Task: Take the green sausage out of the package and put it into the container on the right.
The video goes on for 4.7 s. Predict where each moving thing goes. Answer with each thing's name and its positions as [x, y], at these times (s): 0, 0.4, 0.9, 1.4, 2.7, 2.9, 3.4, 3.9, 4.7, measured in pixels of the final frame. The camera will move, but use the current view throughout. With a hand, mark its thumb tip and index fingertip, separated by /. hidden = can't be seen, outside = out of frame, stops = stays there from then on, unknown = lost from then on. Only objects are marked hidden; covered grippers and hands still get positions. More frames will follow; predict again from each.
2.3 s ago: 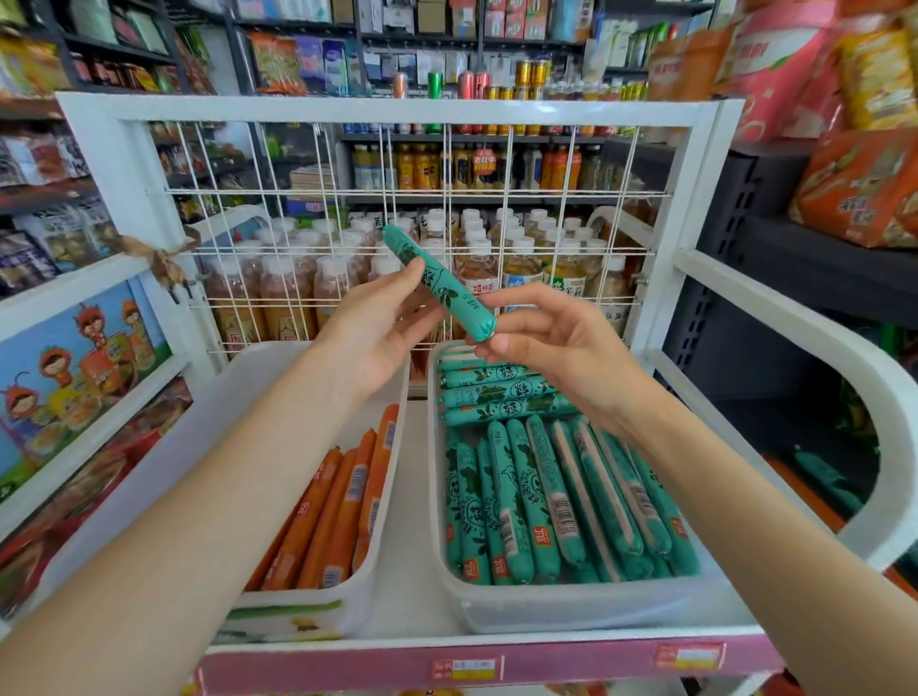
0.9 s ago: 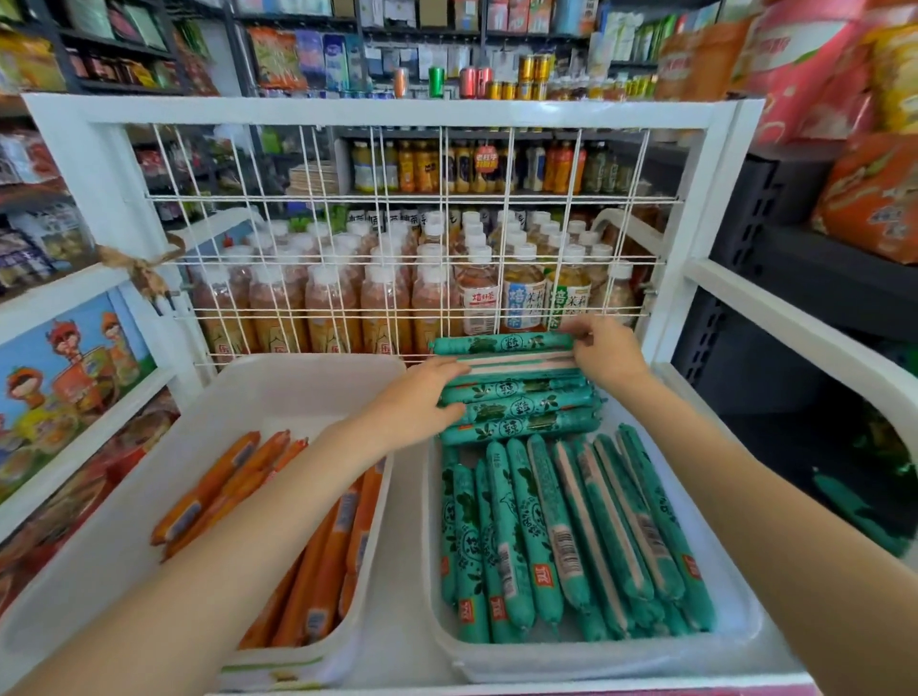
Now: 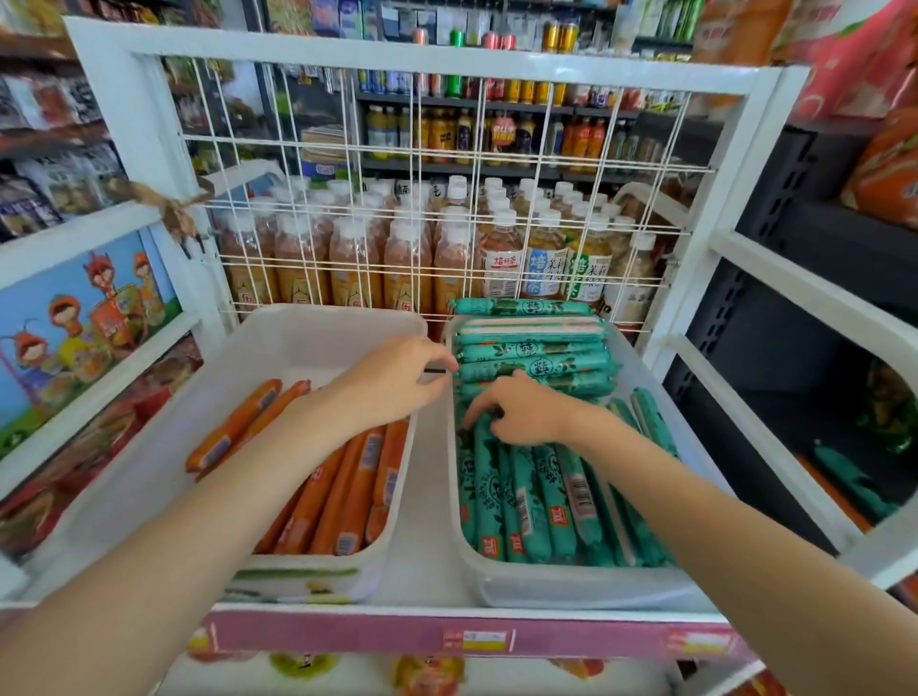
green sausage: [486, 491] [508, 398] [523, 339] [528, 328] [489, 244] [526, 257] [517, 327] [530, 338] hidden
green sausage: [528, 499] [528, 499] [528, 499] [528, 499] [528, 499] [528, 499] [528, 499] [527, 495] [522, 351]
left hand: [451, 370]/[466, 355] [503, 373]/[520, 358] [519, 344]/[533, 307] [529, 329]/[549, 287] [469, 241]/[469, 234] [498, 279]/[501, 269] [451, 332]/[465, 331] [460, 364]/[472, 363] [525, 367]/[550, 319]
right hand: [499, 418]/[454, 423] [536, 344]/[525, 322] [571, 284]/[557, 263] [568, 267]/[556, 244] [574, 280]/[557, 256] [601, 275]/[601, 261] [556, 314]/[538, 308] [492, 435]/[493, 418] [567, 315]/[541, 300]

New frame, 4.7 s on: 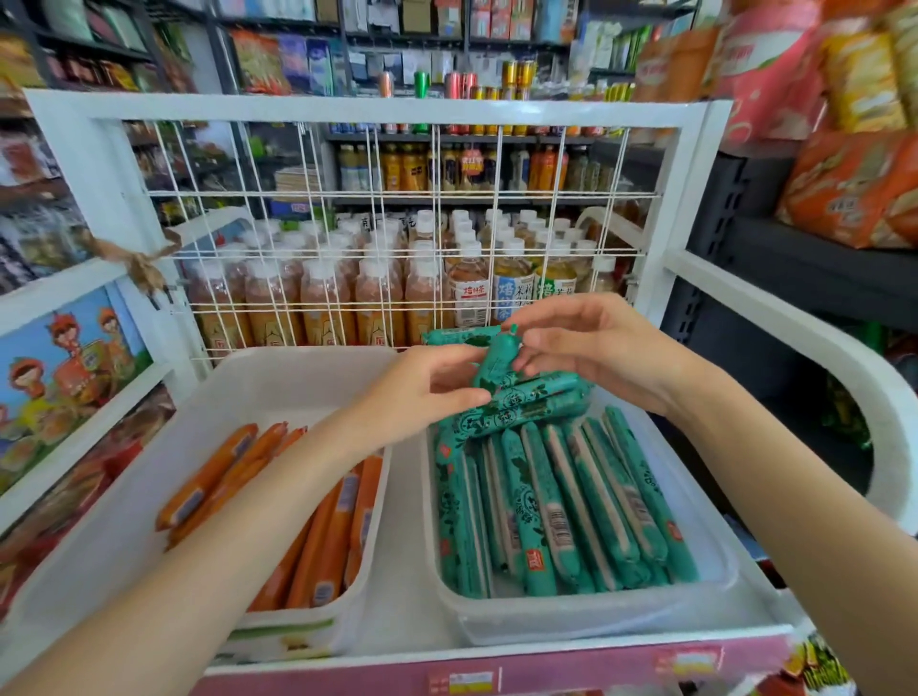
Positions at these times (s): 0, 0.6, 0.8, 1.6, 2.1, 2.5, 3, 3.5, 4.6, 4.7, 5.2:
green sausage: [482, 385] [488, 377] [492, 374] [447, 294] [454, 267] [509, 327] [514, 365] [507, 365] hidden hidden hidden
left hand: [492, 397]/[513, 348] [496, 388]/[514, 336] [502, 383]/[518, 325] [422, 261]/[426, 264] [425, 262]/[426, 259] [412, 335]/[416, 318] [470, 400]/[485, 399] [458, 421]/[469, 419] [486, 343]/[493, 313] [491, 348]/[500, 318] [499, 358]/[506, 319]
right hand: [525, 345]/[501, 331] [535, 327]/[509, 325] [531, 332]/[513, 323] [509, 370]/[496, 321] [548, 288]/[526, 268] [570, 311]/[564, 291] [569, 364]/[562, 352] [579, 405]/[567, 392] [495, 413]/[526, 416] [493, 424]/[521, 422] [503, 352]/[475, 307]

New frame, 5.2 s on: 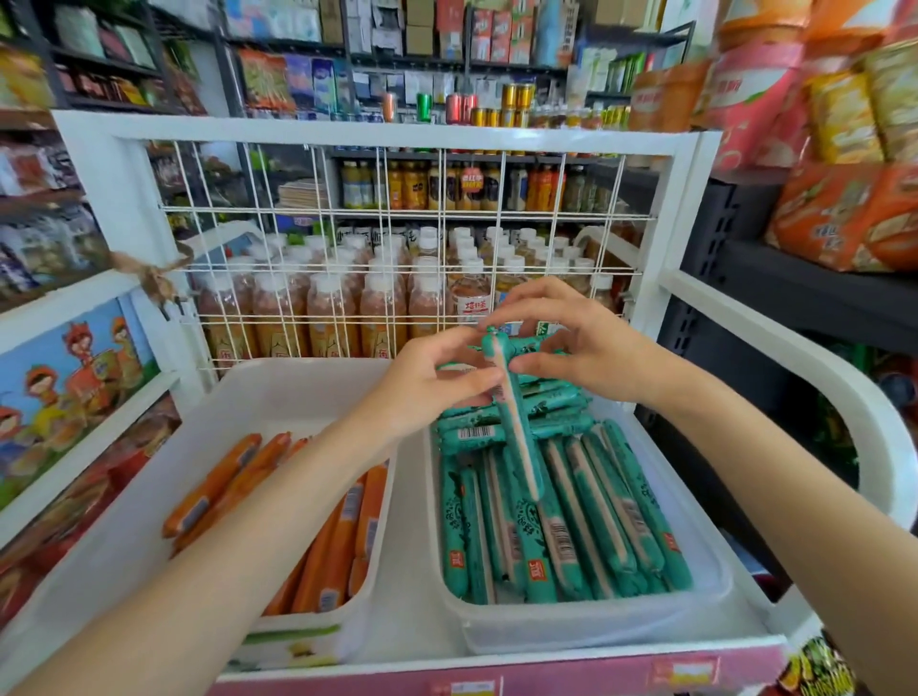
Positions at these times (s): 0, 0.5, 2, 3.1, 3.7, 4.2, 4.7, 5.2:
green sausage: [512, 413] [470, 327] [513, 403] hidden hidden hidden hidden hidden
pair of green sausages: hidden [539, 518] [539, 518] [537, 440] [508, 434] [510, 447] [521, 455] [521, 454]
left hand: [502, 372]/[509, 334] [421, 289]/[427, 286] [472, 423]/[479, 414] [476, 408]/[496, 404] [517, 395]/[519, 377] [522, 388]/[525, 369] [536, 413]/[546, 389] [538, 414]/[548, 391]
right hand: [507, 366]/[481, 323] [542, 365]/[512, 344] [567, 398]/[565, 385] [527, 479]/[496, 439] [485, 440]/[507, 433] [532, 357]/[510, 333] [537, 383]/[521, 355] [535, 379]/[502, 355]

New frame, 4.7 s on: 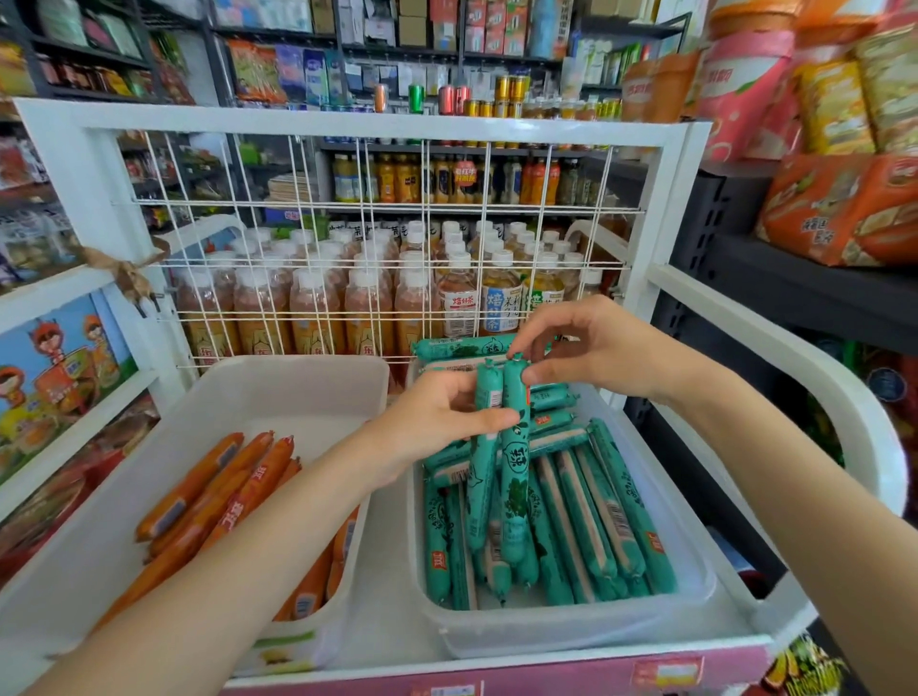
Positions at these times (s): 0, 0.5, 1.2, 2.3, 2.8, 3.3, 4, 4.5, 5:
pair of green sausages: [501, 456] [501, 455] [447, 351] [420, 299] [418, 303] [424, 302] [511, 379] [516, 417] [506, 423]
pair of green sausages: hidden hidden [448, 541] [448, 541] [448, 541] [448, 541] [448, 541] [448, 541] [448, 574]
left hand: [518, 412]/[529, 387] [520, 413]/[531, 390] [436, 299]/[433, 298] [452, 314]/[447, 295] [446, 313]/[446, 299] [458, 303]/[453, 296] [474, 389]/[481, 379] [480, 465]/[479, 435] [450, 430]/[450, 427]
right hand: [519, 381]/[502, 352] [517, 377]/[483, 353] [485, 408]/[468, 374] [483, 375]/[480, 337] [476, 381]/[478, 339] [474, 365]/[488, 317] [564, 374]/[559, 353] [566, 386]/[557, 385] [474, 590]/[414, 559]

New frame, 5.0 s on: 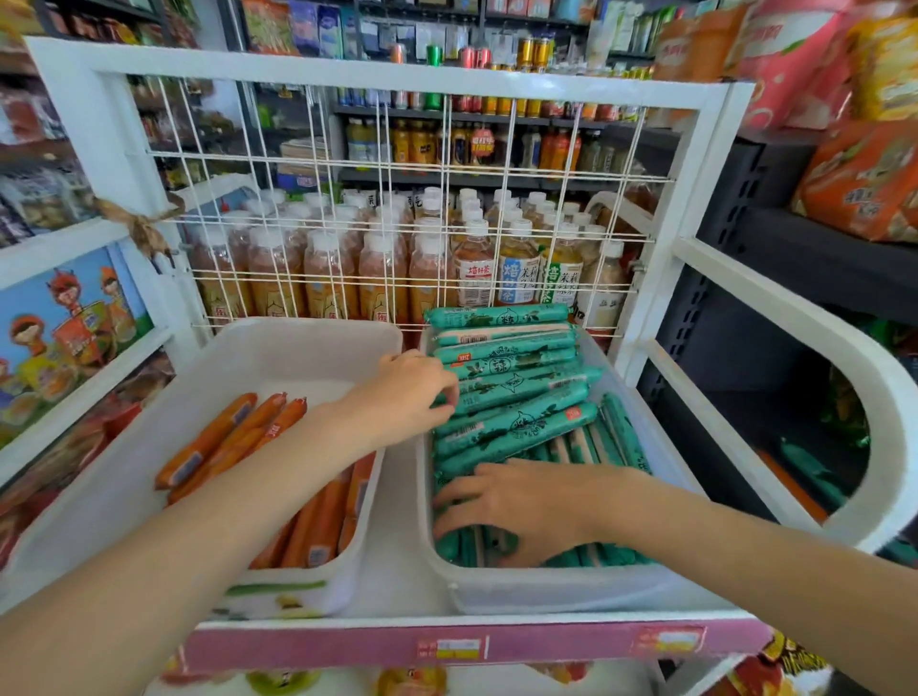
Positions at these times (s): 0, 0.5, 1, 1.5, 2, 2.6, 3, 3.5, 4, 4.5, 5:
pair of green sausages: [456, 537] [459, 534] [460, 526] [494, 427] [519, 395] [526, 414] [525, 417] [533, 417] [533, 413] [517, 393] [465, 303]
left hand: [463, 398]/[462, 395] [455, 404]/[447, 411] [449, 403]/[445, 412] [461, 414]/[479, 392] [538, 386]/[545, 356] [540, 366]/[550, 350] [539, 370]/[550, 345] [553, 371]/[560, 352] [549, 367]/[558, 353] [529, 341]/[535, 330] [467, 284]/[463, 271]
right hand: [481, 553]/[423, 521] [481, 530]/[447, 531] [475, 529]/[443, 540] [473, 438]/[458, 416] [511, 313]/[523, 314] [526, 350]/[513, 313] [537, 354]/[520, 318] [543, 320]/[530, 326] [524, 289]/[519, 295] [528, 282]/[519, 284] [493, 362]/[480, 351]

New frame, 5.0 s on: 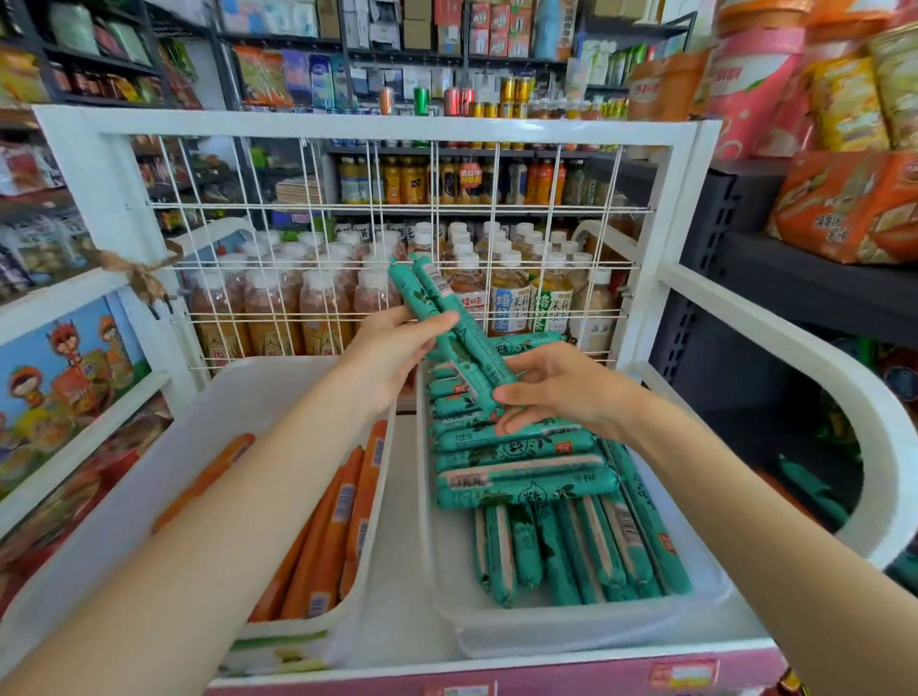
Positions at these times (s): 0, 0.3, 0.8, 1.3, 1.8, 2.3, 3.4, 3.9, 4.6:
pair of green sausages: [459, 337] [448, 318] [428, 288] [428, 297] [436, 293] [527, 364] [514, 420] hidden hidden
green sausage: [499, 552] [499, 552] [499, 552] [499, 552] [499, 552] [499, 552] [504, 544] [512, 442] [479, 443]
left hand: [460, 318]/[456, 306] [477, 323]/[452, 290] [455, 297]/[439, 264] [455, 301]/[437, 276] [463, 293]/[439, 267] [473, 368]/[478, 368] [474, 446]/[481, 429] [501, 430]/[513, 411] [508, 429]/[525, 396]
right hand: [489, 394]/[475, 384] [482, 371]/[468, 369] [504, 362]/[490, 324] [498, 360]/[490, 325] [488, 365]/[491, 313] [580, 356]/[568, 331] [507, 556]/[470, 531] [520, 376]/[523, 349] [525, 366]/[509, 360]

